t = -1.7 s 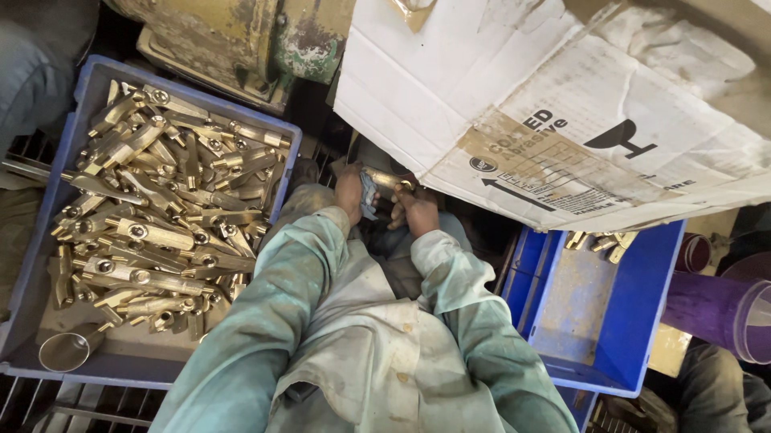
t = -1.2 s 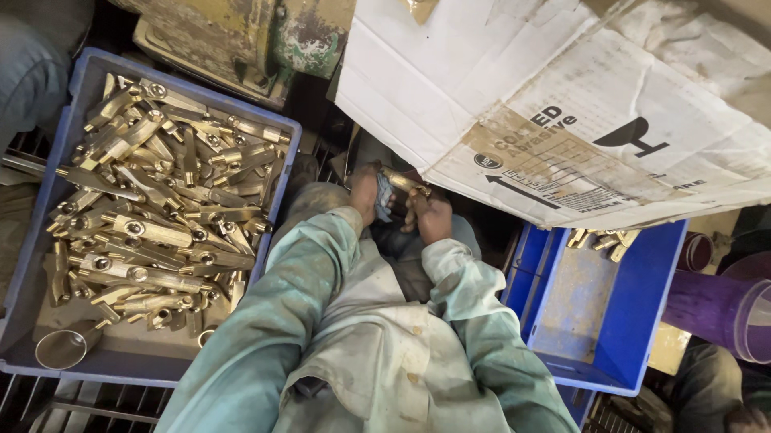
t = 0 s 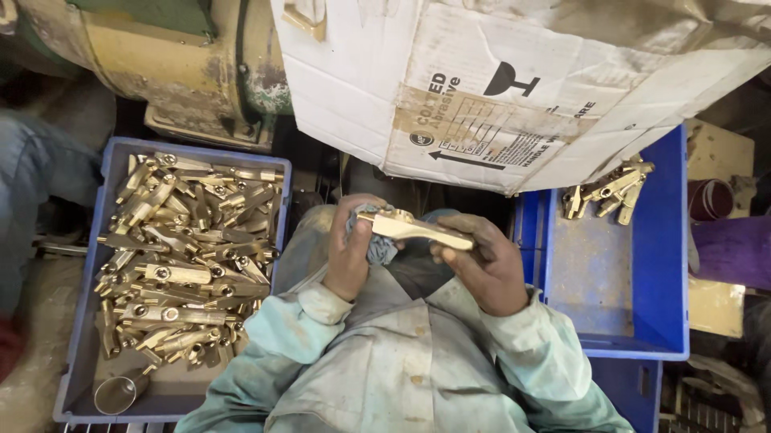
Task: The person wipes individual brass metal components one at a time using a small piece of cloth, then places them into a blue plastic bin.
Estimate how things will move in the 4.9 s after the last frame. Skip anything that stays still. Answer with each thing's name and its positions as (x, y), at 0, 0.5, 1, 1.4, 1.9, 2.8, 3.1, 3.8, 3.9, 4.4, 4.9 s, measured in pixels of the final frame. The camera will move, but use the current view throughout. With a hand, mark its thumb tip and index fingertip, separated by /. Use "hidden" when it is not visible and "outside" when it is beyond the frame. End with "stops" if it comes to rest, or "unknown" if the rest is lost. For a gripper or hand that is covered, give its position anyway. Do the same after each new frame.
small blue-grey cloth: (375, 241) (374, 234) (356, 211) (358, 207) (363, 212) (377, 215) (379, 209) (361, 209) (362, 210) (362, 212) (376, 215)
brass handle piece: (416, 230) (416, 225) (376, 190) (375, 189) (397, 202) (405, 205) (398, 194) (377, 192) (377, 192) (376, 193) (392, 197)
left hand: (362, 220)/(376, 204) (359, 202)/(380, 201) (348, 176)/(355, 182) (345, 175)/(353, 181) (352, 179)/(367, 176) (369, 178)/(386, 196) (364, 176)/(381, 189) (347, 181)/(359, 187) (348, 181)/(360, 188) (347, 184)/(359, 190) (362, 183)/(377, 195)
right hand: (446, 252)/(444, 222) (444, 247)/(438, 227) (396, 191)/(394, 206) (392, 191)/(392, 202) (416, 229)/(422, 212) (413, 212)/(412, 222) (406, 201)/(406, 215) (387, 197)/(386, 205) (385, 196)/(386, 205) (385, 197)/(385, 205) (398, 201)/(397, 204)

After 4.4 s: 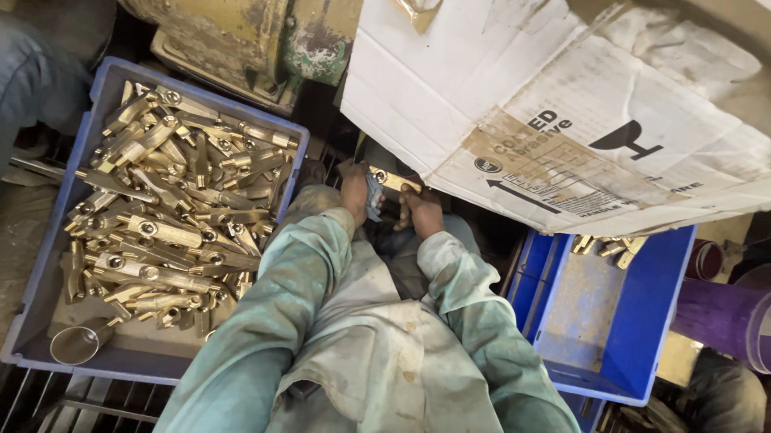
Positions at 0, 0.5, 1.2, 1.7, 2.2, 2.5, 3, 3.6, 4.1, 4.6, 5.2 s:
small blue-grey cloth: (373, 197) (387, 203) (397, 202) (424, 271) (321, 225) (191, 205) (269, 194) (325, 203) (446, 258) (421, 226) (393, 202)
brass handle piece: (394, 182) (410, 189) (422, 192) (468, 258) (358, 210) hidden hidden hidden hidden hidden hidden
brass handle piece: hidden hidden hidden hidden hidden hidden hidden hidden (571, 282) (456, 235) (421, 192)
left hand: (363, 164)/(375, 173) (380, 166)/(392, 182) (387, 158)/(409, 182) (419, 249)/(433, 228) (320, 201)/(326, 189) (173, 180)/(173, 177) (285, 193)/(274, 179) (337, 210)/(329, 184) (452, 242)/(461, 237) (428, 197)/(439, 199) (387, 163)/(401, 182)
right hand: (404, 189)/(402, 197) (417, 197)/(416, 199) (431, 199)/(426, 213) (487, 274)/(481, 258) (496, 251)/(492, 240) (588, 256)/(580, 253) (560, 230)/(575, 225) (554, 235)/(551, 243) (586, 296)/(578, 265) (465, 263)/(461, 257) (429, 201)/(426, 215)

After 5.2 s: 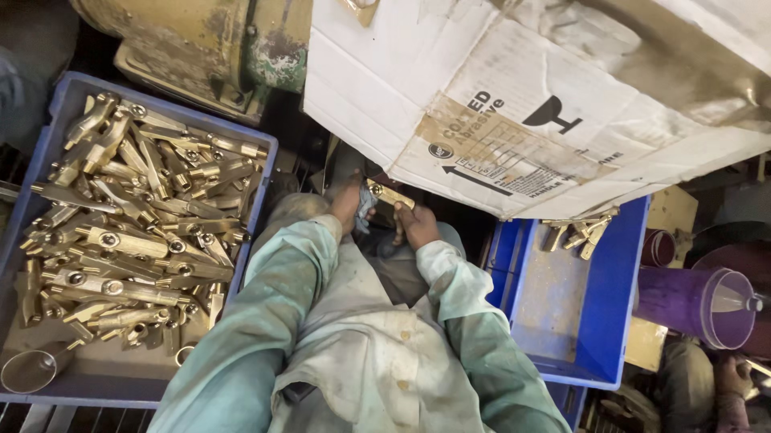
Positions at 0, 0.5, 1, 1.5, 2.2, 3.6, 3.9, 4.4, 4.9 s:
small blue-grey cloth: (365, 208) (358, 206) (350, 205) (354, 205) (371, 208) (383, 226) (371, 208) (363, 205) (351, 202)
brass handle piece: (390, 196) (380, 191) (370, 188) (373, 188) (392, 195) (417, 221) (398, 201) (383, 190) (369, 184)
left hand: (357, 170)/(372, 188) (350, 173)/(360, 183) (341, 172)/(351, 181) (344, 172)/(353, 181) (359, 169)/(378, 183) (384, 187)/(394, 193) (366, 169)/(380, 191) (354, 172)/(368, 184) (339, 172)/(352, 181)
right hand: (398, 204)/(396, 218) (388, 199)/(383, 211) (380, 197)/(376, 202) (381, 196)/(380, 204) (399, 201)/(394, 216) (429, 245)/(423, 249) (408, 213)/(406, 226) (393, 198)/(388, 208) (381, 197)/(378, 196)

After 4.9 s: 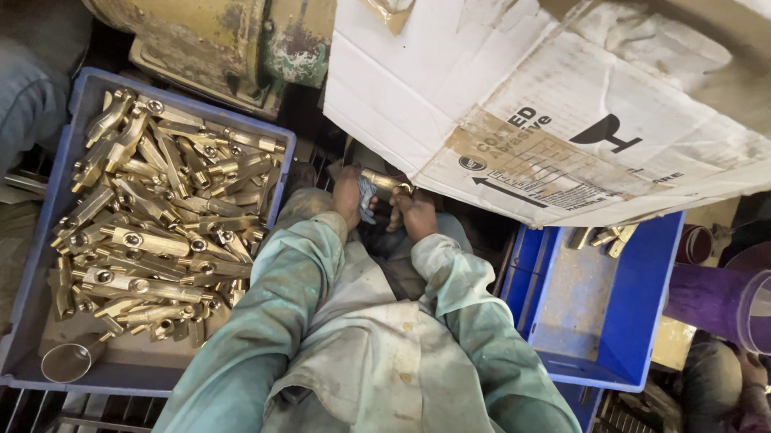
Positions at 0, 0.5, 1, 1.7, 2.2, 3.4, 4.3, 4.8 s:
small blue-grey cloth: (366, 200) (362, 201) (380, 204) (387, 204) (420, 273) (161, 217) (325, 210) (455, 246)
brass handle piece: (385, 182) (382, 183) (402, 190) (410, 189) (443, 239) hidden hidden hidden
brass handle piece: hidden hidden hidden hidden hidden hidden (607, 248) (517, 265)
left hand: (354, 168)/(367, 178) (352, 169)/(366, 174) (371, 172)/(382, 184) (377, 163)/(397, 185) (414, 251)/(428, 228) (139, 206)/(145, 200) (334, 214)/(330, 189) (451, 241)/(460, 225)
right hand: (398, 196)/(395, 195) (394, 194)/(392, 192) (410, 202)/(405, 204) (418, 200)/(413, 215) (489, 274)/(482, 256) (610, 271)/(602, 267) (610, 262)/(602, 253) (513, 290)/(517, 273)

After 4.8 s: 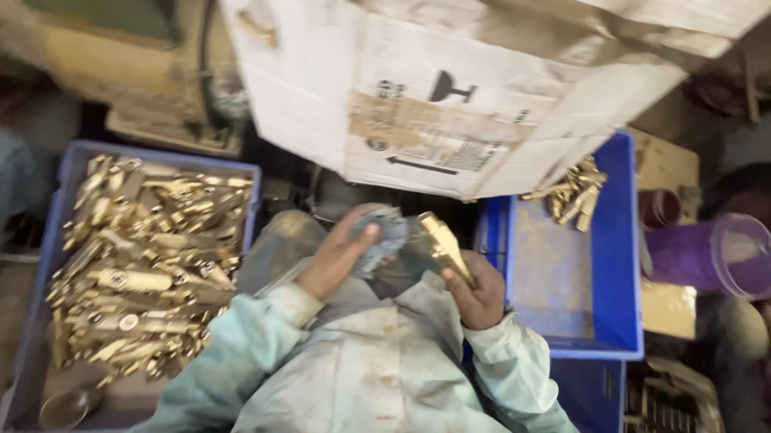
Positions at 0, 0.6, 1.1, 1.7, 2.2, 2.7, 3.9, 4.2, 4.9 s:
small blue-grey cloth: (381, 237) (347, 228) (348, 220) (339, 220) (334, 222) (342, 221) (354, 230) (341, 228) (352, 218)
brass handle piece: (446, 248) (375, 214) (368, 204) (357, 202) (350, 202) (355, 202) (387, 221) (392, 239) (373, 203)
left hand: (373, 232)/(385, 218) (342, 192)/(359, 205) (336, 186)/(353, 200) (329, 188)/(337, 196) (322, 192)/(334, 201) (327, 190)/(337, 197) (335, 211)/(351, 200) (350, 231)/(358, 210) (340, 183)/(358, 200)
right hand: (446, 270)/(448, 255) (387, 230)/(388, 239) (376, 212)/(375, 222) (365, 208)/(362, 219) (356, 205)/(357, 217) (361, 205)/(363, 216) (409, 237)/(406, 219) (427, 244)/(416, 241) (382, 212)/(382, 222)

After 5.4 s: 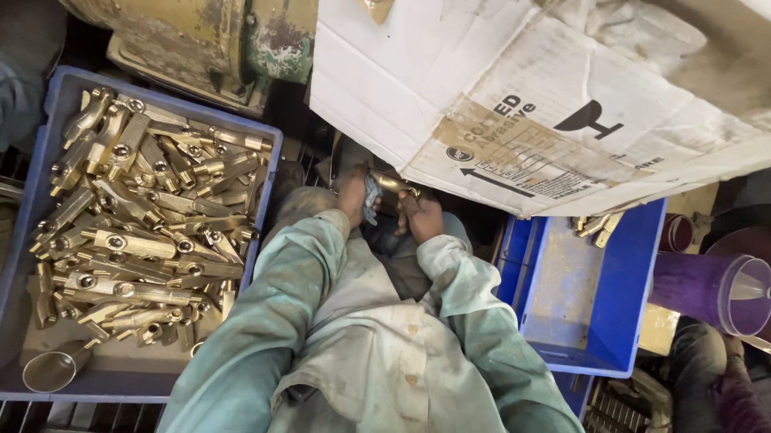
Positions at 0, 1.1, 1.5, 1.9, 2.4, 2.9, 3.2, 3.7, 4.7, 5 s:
small blue-grey cloth: (371, 198) (356, 198) (370, 201) (378, 203) (396, 230) (371, 258) (284, 231) (192, 216) (286, 223) (307, 219)
brass handle piece: (394, 184) (376, 181) (391, 186) (400, 190) (436, 212) (414, 246) (314, 202) hidden hidden hidden
left hand: (363, 161)/(375, 178) (344, 165)/(354, 174) (362, 167)/(370, 178) (365, 164)/(382, 178) (379, 199)/(394, 196) (365, 241)/(375, 223) (264, 203)/(274, 195) (160, 203)/(157, 191) (297, 230)/(292, 204) (321, 218)/(313, 193)
right hand: (402, 193)/(400, 207) (386, 189)/(384, 197) (400, 195)/(397, 200) (408, 198)/(403, 215) (457, 236)/(453, 232) (444, 264)/(437, 236) (442, 255)/(436, 244) (466, 251)/(459, 248) (545, 189)/(546, 189) (586, 216)/(587, 208)

